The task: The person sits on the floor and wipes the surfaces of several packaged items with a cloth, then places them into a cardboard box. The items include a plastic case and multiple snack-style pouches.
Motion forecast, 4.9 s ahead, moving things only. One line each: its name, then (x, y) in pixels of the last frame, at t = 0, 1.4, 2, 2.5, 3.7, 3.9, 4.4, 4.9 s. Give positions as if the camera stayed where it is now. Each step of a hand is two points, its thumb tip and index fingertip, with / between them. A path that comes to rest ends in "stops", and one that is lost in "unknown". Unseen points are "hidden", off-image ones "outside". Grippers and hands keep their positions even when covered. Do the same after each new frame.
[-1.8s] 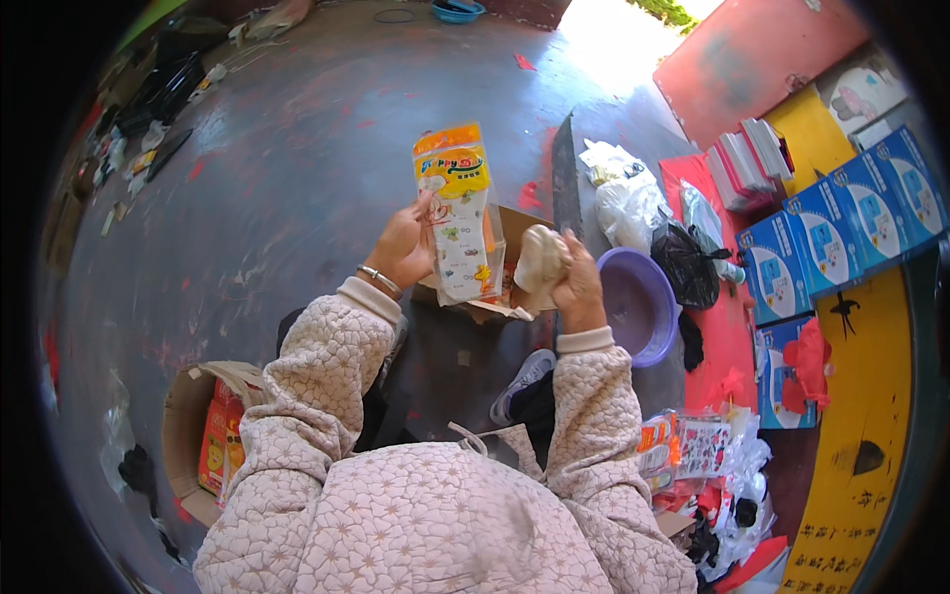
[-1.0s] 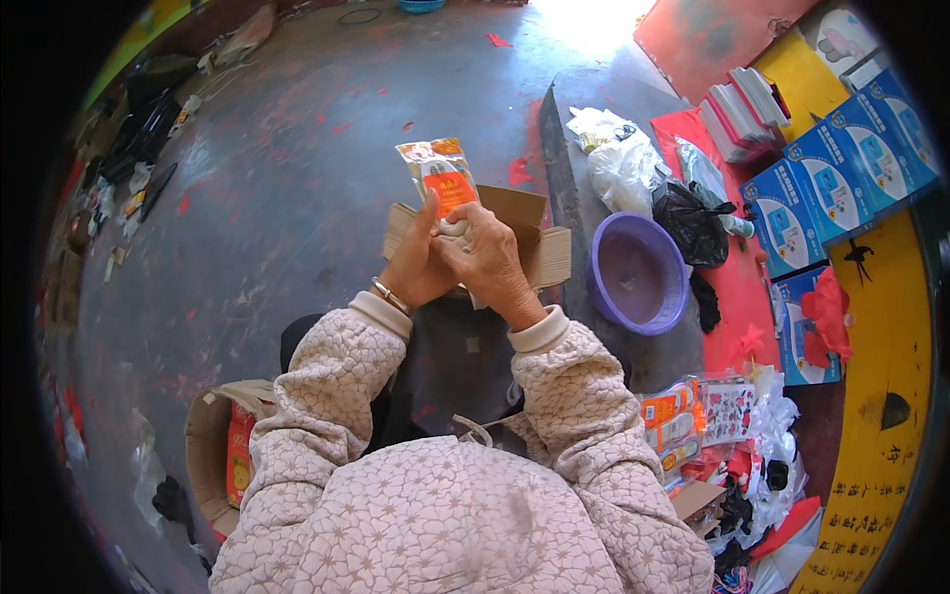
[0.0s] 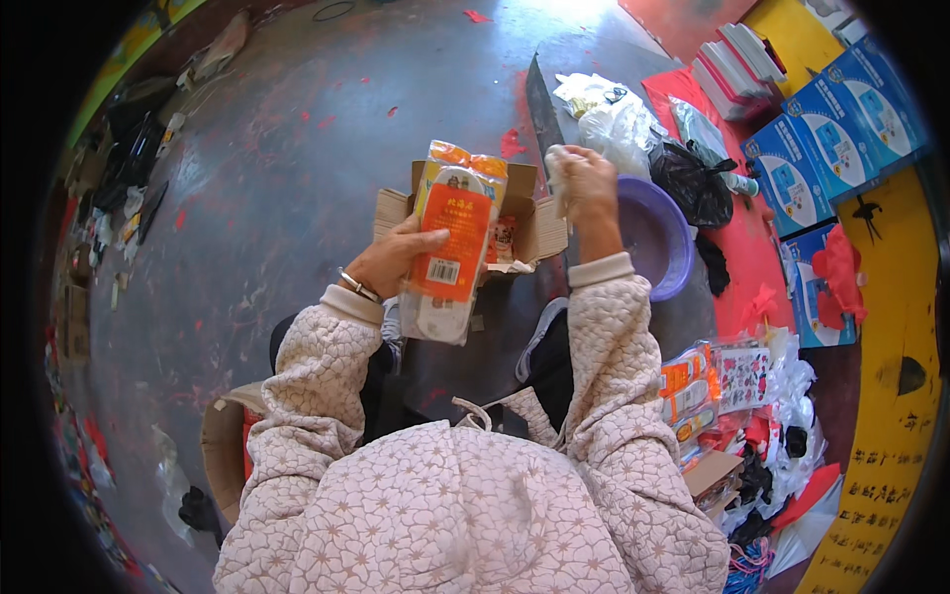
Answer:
yellow and orange insole packet: (451, 242) (388, 191) (430, 206) (452, 196) (447, 215) (426, 201) (464, 265) (467, 244)
cream wiping cloth: (558, 178) (442, 301) (450, 247) (464, 273) (488, 239) (474, 269) (484, 182) (561, 188)
left hand: (452, 238)/(470, 222) (349, 167)/(394, 152) (393, 171)/(443, 163) (400, 174)/(455, 166) (449, 220)/(451, 199) (434, 203)/(434, 184) (472, 264)/(474, 196) (460, 264)/(466, 188)
right hand: (560, 146)/(559, 146) (432, 279)/(431, 273) (438, 209)/(450, 210) (445, 230)/(450, 232) (471, 199)/(461, 196) (461, 222)/(450, 219) (491, 178)/(488, 158) (574, 158)/(552, 163)

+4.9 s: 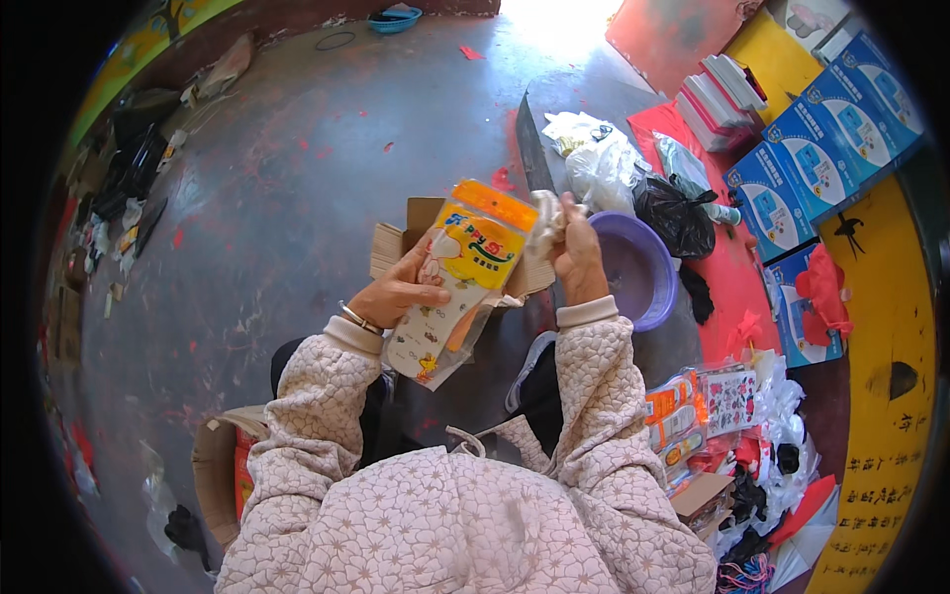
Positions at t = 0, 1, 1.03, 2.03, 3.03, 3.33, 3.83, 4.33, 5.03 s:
yellow and orange insole packet: (457, 279) (437, 264) (437, 265) (428, 252) (495, 198) (478, 185) (459, 197) (450, 219) (466, 304)
cream wiping cloth: (545, 226) (537, 231) (528, 230) (528, 240) (519, 243) (503, 241) (551, 217) (517, 264) (494, 297)
left hand: (451, 298)/(456, 226) (436, 267)/(439, 233) (437, 269)/(440, 235) (427, 250)/(430, 219) (419, 224)/(408, 212) (429, 207)/(432, 204) (420, 208)/(421, 207) (396, 192)/(384, 174) (412, 222)/(418, 217)
right hand: (556, 196)/(535, 202) (555, 196)/(548, 195) (550, 193)/(544, 193) (534, 197)/(539, 194) (509, 203)/(505, 200) (506, 192)/(496, 192) (550, 182)/(539, 157) (476, 203)/(481, 203) (478, 293)/(477, 283)

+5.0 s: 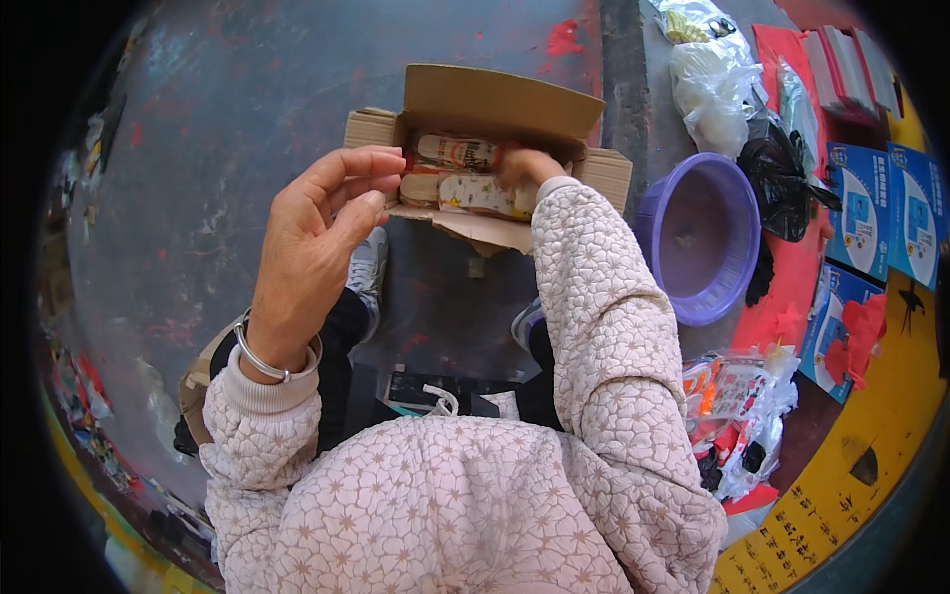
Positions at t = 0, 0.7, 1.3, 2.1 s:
yellow and orange insole packet: (487, 193) (460, 158) (461, 156) (469, 153)
cream wiping cloth: (525, 196) (528, 173) stops
left hand: (380, 190)/(400, 163) (403, 220)/(419, 185) (404, 231)/(426, 201) (412, 240)/(422, 210)
right hand: (505, 190)/(506, 170) (481, 166)/(486, 152) (474, 168)/(474, 161) (493, 168)/(502, 158)

